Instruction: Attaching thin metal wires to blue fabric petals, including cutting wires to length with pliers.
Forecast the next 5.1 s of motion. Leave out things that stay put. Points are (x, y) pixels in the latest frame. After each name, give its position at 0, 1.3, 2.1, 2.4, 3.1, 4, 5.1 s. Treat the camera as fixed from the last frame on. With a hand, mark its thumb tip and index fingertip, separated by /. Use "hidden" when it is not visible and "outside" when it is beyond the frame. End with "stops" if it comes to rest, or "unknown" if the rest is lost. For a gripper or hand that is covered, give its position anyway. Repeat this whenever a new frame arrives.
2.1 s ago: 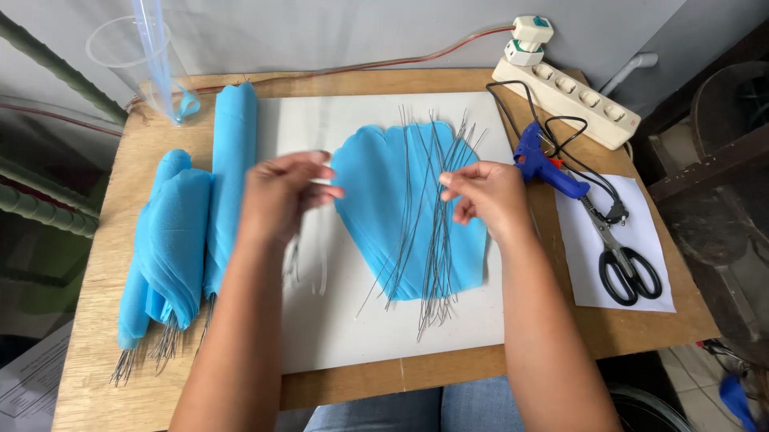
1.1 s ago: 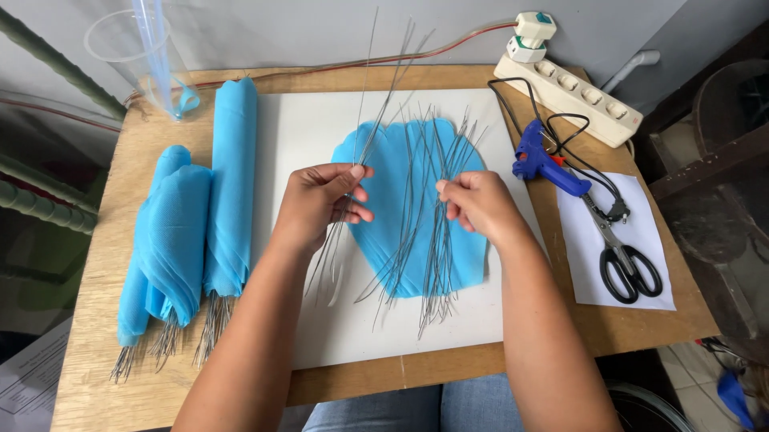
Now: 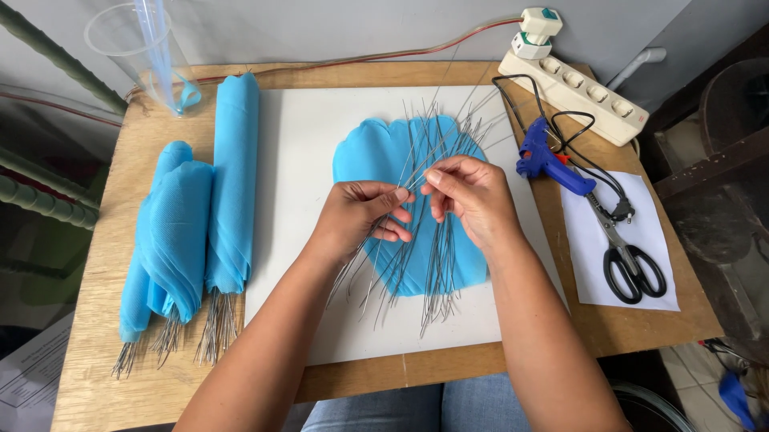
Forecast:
bundle of thin metal wires: (411, 198) (424, 210) stops
single thin metal wire: hidden (402, 188) (395, 186) (393, 187) (383, 180) (335, 162) (392, 369)
left hand: (407, 193)/(411, 198) (407, 193)/(413, 200) (406, 192)/(406, 193) (403, 192)/(406, 196) (392, 184)/(395, 190) (338, 163)/(356, 160) (386, 373)/(410, 354)
right hand: (428, 173)/(429, 174) (417, 183)/(418, 184) (418, 180)/(418, 185) (417, 179)/(416, 189) (433, 172)/(441, 165) (505, 162)/(497, 160) outside

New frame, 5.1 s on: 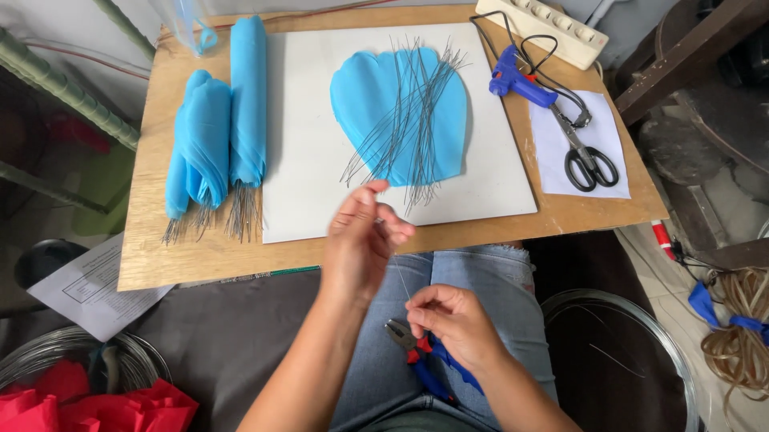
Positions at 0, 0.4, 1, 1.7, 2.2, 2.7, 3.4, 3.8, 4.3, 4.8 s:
single thin metal wire: (375, 210) (376, 248) (377, 310) (360, 317) (379, 314) (375, 312) (379, 319) (382, 319) (380, 321) (385, 329)
blue and red pliers: (417, 349) (417, 349) (422, 353) (464, 338) (480, 310) (478, 318) (476, 324) stops
left hand: (367, 194)/(386, 186) (210, 245)/(178, 218) (424, 292)/(439, 292) (404, 298)/(424, 289) (420, 304)/(441, 294) (416, 298)/(436, 288) (420, 304)/(445, 291) (425, 303)/(447, 291) stops
right hand: (410, 317)/(411, 308) (490, 291)/(483, 287) (423, 401)/(445, 342) (453, 363)/(465, 346) (479, 343)/(496, 330) (478, 338)/(469, 344) (481, 345)/(466, 337) (488, 340)/(469, 336) (476, 338)/(464, 334) (468, 337)/(467, 321)

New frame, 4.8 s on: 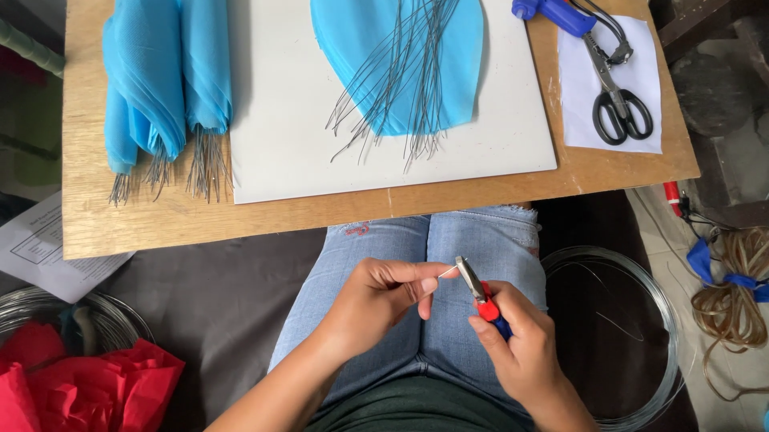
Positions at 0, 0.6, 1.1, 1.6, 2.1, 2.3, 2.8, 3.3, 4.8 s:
single thin metal wire: (382, 310) (389, 309) (321, 87) (366, 132) (371, 183) (353, 166) (351, 151) (369, 184) (411, 220)
blue and red pliers: (487, 307) (494, 299) (425, 300) (426, 308) stops
left hand: (434, 282)/(456, 272) (437, 278)/(460, 274) outside outside (364, 167)/(382, 162) (357, 173)/(366, 172) (360, 173)/(373, 166) (413, 227)/(420, 240) (410, 224)/(413, 222)
right hand: (476, 317)/(475, 297) (502, 316)/(472, 296) (413, 320)/(433, 309) (424, 269)/(400, 260) (423, 280)/(395, 265) (425, 282)/(400, 265) (438, 270)/(423, 244) (440, 263)/(426, 246) (444, 280)/(427, 245)

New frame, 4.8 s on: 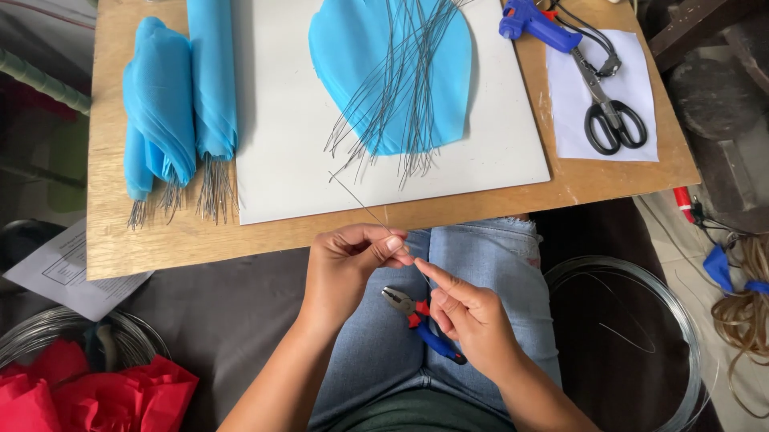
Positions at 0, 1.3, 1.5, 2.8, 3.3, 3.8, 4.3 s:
bundle of thin metal wires: (406, 84) (406, 84) (402, 61) (389, 40) (376, 30) (382, 42) (382, 46)
single thin metal wire: (390, 238) (252, 3) stops
left hand: (399, 240)/(404, 238) (348, 36)/(337, 26) (390, 55)/(381, 70) (408, 37)/(404, 53) (400, 37)/(395, 50) (404, 52)/(400, 61) (397, 30)/(397, 50)
right hand: (437, 294)/(420, 260) (434, 45)/(437, 67) (413, 42)/(415, 63) (405, 33)/(406, 40) (415, 31)/(418, 33) (421, 42)/(443, 36) (399, 33)/(400, 44)

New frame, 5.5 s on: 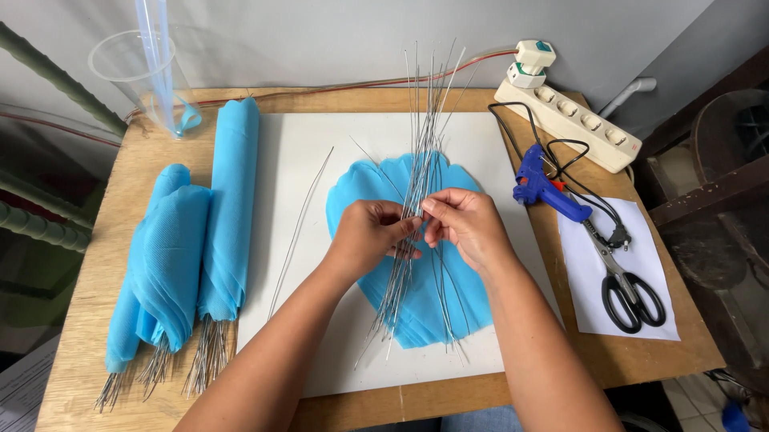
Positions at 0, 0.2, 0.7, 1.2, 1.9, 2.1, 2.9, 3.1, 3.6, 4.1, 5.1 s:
bundle of thin metal wires: (412, 214) (408, 213) (408, 217) (403, 214) (393, 210) (395, 210) (409, 214) stops
left hand: (429, 223)/(426, 229) (418, 221)/(419, 226) (424, 225)/(418, 231) (418, 221)/(414, 220) (412, 217)/(404, 213) (413, 217)/(406, 212) (421, 222)/(416, 222) (421, 224)/(418, 222) (422, 223)/(417, 222) (420, 222)/(413, 220) (418, 218)/(414, 217)
right hand: (425, 203)/(421, 206) (426, 203)/(424, 206) (423, 206)/(422, 209) (424, 211)/(426, 205) (433, 209)/(436, 199) (434, 206)/(450, 191) (422, 206)/(423, 207) (416, 209)/(418, 212) (425, 202)/(427, 209) (430, 196)/(434, 195) (423, 206)/(424, 210)

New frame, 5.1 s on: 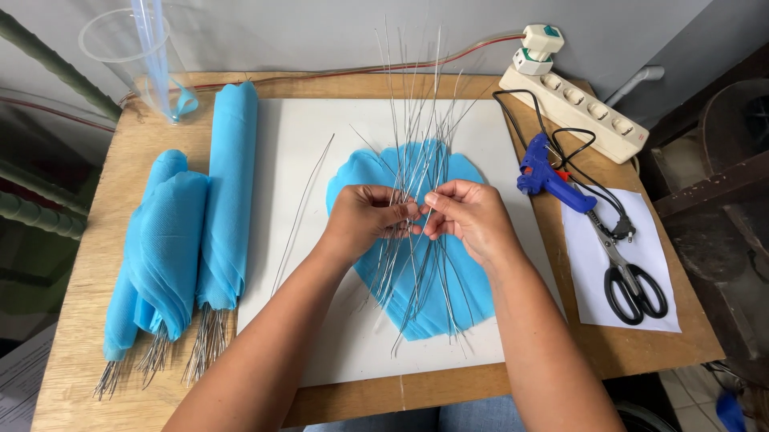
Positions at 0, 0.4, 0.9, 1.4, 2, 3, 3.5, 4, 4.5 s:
bundle of thin metal wires: (406, 204) (394, 200) (395, 196) (368, 177) (428, 198) (379, 182) (404, 192) (405, 194) (396, 189)
left hand: (420, 207)/(416, 206) (411, 202)/(406, 201) (407, 198)/(403, 203) (381, 167)/(380, 175) (432, 206)/(435, 206) (389, 172)/(393, 180) (416, 192)/(415, 195) (416, 196)/(418, 199) (405, 185)/(410, 194)
right hand: (425, 195)/(426, 199) (439, 200)/(447, 207) (424, 195)/(422, 195) (432, 212)/(435, 212) (435, 185)/(431, 191) (436, 194)/(440, 195) (437, 203)/(441, 192) (434, 182)/(434, 187) (453, 174)/(456, 184)

